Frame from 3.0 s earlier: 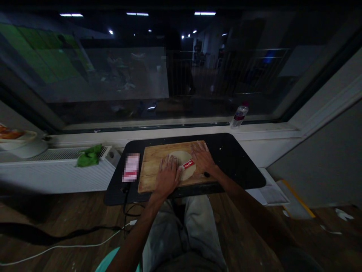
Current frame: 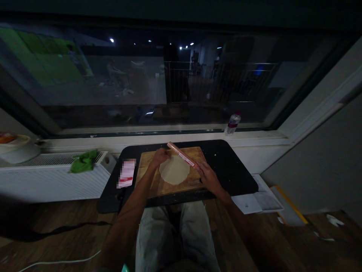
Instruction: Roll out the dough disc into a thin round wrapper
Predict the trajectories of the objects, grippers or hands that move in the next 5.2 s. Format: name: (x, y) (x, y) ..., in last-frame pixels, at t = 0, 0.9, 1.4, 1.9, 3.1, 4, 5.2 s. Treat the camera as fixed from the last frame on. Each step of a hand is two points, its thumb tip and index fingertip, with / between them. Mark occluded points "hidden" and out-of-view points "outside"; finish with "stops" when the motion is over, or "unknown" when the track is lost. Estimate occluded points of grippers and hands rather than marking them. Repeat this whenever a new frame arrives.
wooden rolling pin with red label: (183, 156) (170, 162) (169, 164) (171, 167) (170, 180) (171, 165) (172, 168)
left hand: (168, 156)/(169, 156) (155, 157)/(158, 155) (157, 158)/(159, 151) (160, 159)/(160, 154) (158, 186)/(159, 175) (159, 160)/(157, 153) (153, 174)/(148, 165)
right hand: (197, 167)/(193, 160) (178, 158)/(176, 158) (179, 156)/(179, 146) (179, 161)/(180, 149) (183, 186)/(181, 171) (175, 153)/(175, 145) (191, 172)/(187, 165)

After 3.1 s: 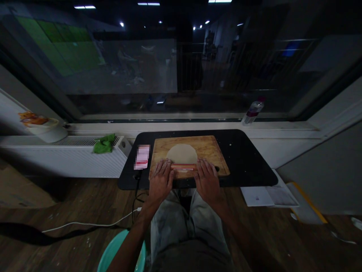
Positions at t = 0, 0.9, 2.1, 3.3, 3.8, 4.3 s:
wooden rolling pin with red label: (183, 167) (184, 153) (186, 156) (189, 148) (187, 154) (191, 158)
left hand: (172, 172)/(172, 162) (173, 148)/(170, 141) (167, 160)/(162, 152) (172, 143)/(173, 139) (173, 153)/(175, 146) (178, 161)/(175, 152)
right hand: (196, 173)/(195, 160) (188, 142)/(188, 134) (204, 161)/(201, 154) (204, 150)/(198, 146) (197, 146)/(195, 138) (201, 149)/(199, 142)

